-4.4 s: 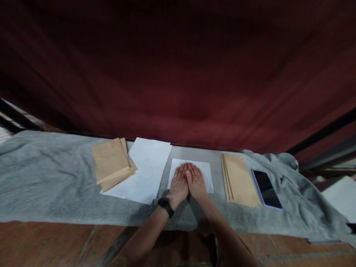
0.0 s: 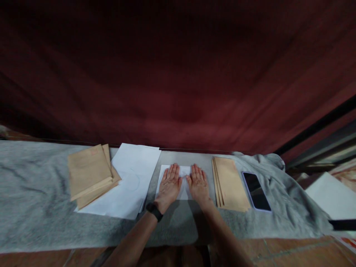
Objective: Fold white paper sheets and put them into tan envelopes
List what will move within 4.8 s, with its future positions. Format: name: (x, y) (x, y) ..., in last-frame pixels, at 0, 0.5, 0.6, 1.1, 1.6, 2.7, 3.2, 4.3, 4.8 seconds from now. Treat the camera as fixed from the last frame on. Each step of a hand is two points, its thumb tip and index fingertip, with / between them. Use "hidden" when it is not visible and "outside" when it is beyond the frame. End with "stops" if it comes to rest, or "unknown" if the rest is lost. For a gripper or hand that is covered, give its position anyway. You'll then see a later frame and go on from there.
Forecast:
folded white paper sheet: (181, 182) (181, 182) (181, 181) (176, 179) (182, 176) (182, 188) stops
left hand: (179, 179)/(178, 168) (178, 183)/(173, 171) (177, 183)/(174, 171) (187, 183)/(187, 172) (169, 175)/(168, 169) (180, 193)/(184, 177) (173, 187)/(171, 174) (200, 240)/(201, 211) (203, 250)/(203, 231)
right hand: (188, 177)/(193, 167) (200, 178)/(202, 174) (200, 180)/(201, 178) (199, 170)/(193, 170) (198, 178)/(197, 173) (179, 185)/(178, 175) (185, 187)/(189, 174) (184, 190)/(180, 179) (185, 174)/(184, 167)

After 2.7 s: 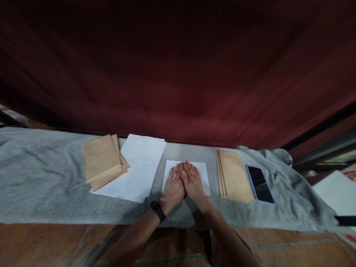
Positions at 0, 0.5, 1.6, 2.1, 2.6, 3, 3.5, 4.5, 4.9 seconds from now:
left hand: (184, 182)/(188, 168) (178, 176)/(176, 164) (203, 224)/(204, 199) (206, 232)/(206, 217) (208, 217)/(215, 209) (187, 180)/(189, 167) (179, 176)/(177, 164) (178, 190)/(181, 177) (176, 188)/(172, 175)
right hand: (184, 175)/(182, 165) (189, 177)/(194, 165) (188, 179)/(184, 170) (190, 164)/(189, 158) (191, 161)/(186, 159) (192, 171)/(189, 163) (190, 182)/(193, 169) (187, 185)/(189, 173) (194, 182)/(198, 171)

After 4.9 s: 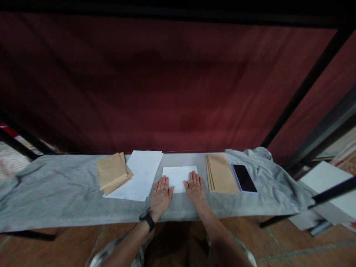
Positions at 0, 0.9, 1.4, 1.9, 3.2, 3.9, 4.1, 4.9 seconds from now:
folded white paper sheet: (181, 179) (181, 179) (179, 179) (178, 177) (174, 182) stops
left hand: (172, 188)/(169, 179) (175, 177)/(174, 170) unknown
right hand: (186, 181)/(190, 173) (180, 176)/(181, 170) (182, 177)/(186, 170) (174, 194)/(176, 177) (193, 181)/(193, 174) (194, 178)/(194, 173) (181, 176)/(179, 172) (182, 181)/(185, 171)

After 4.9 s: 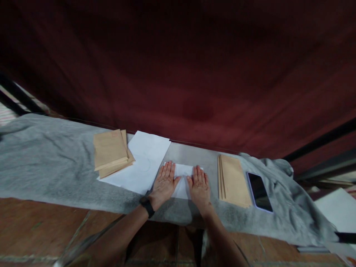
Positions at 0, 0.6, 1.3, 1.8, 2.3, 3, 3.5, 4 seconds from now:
folded white paper sheet: (183, 180) (182, 180) (182, 182) (182, 180) (182, 181) (183, 182) (183, 183) (191, 170)
left hand: (179, 177)/(174, 165) (181, 182)/(182, 169) (181, 185)/(177, 171) (180, 182)/(178, 169) (181, 179)/(179, 167) (182, 181)/(179, 168) (183, 183)/(186, 173) (189, 191)/(194, 177)
right hand: (189, 179)/(195, 169) (189, 180)/(192, 168) (191, 182)/(196, 171) (197, 179)/(202, 168) (191, 180)/(196, 170) unknown

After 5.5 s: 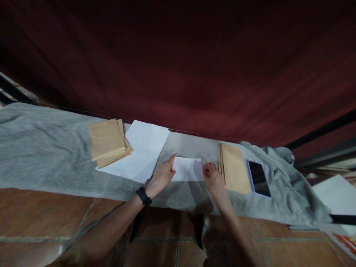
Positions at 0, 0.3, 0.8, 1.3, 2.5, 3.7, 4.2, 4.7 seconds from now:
left hand: (173, 172)/(175, 156) (177, 166)/(178, 157) (188, 174)/(185, 160) (183, 175)/(178, 160) (180, 181)/(186, 175) (175, 159)/(173, 154) (174, 166)/(173, 165) (172, 166)/(172, 154)
right hand: (204, 170)/(203, 167) (189, 172)/(186, 162) (186, 174)/(185, 161) (195, 171)/(199, 160) (201, 166)/(201, 159) (194, 167)/(192, 166) (200, 163)/(198, 156) (185, 173)/(186, 162)

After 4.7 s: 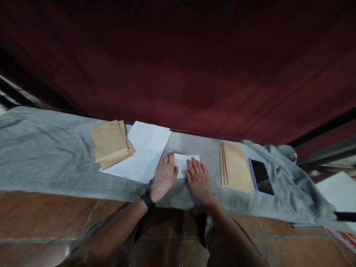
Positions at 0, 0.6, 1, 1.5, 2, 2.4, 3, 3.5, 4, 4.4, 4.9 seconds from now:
left hand: (174, 166)/(174, 154) (190, 173)/(186, 160) (184, 170)/(178, 156) (183, 169)/(181, 157) (183, 169)/(179, 156) (181, 167)/(175, 155) (187, 173)/(189, 162) (187, 171)/(185, 159) (183, 167)/(182, 157) stops
right hand: (187, 173)/(188, 162) (192, 172)/(192, 161) (196, 169)/(200, 159) (188, 172)/(189, 160) (191, 169)/(195, 158) (194, 168)/(200, 158) (190, 170)/(190, 160) (191, 168)/(193, 158) (195, 167)/(198, 158) (199, 166)/(200, 161) (199, 163)/(198, 166)

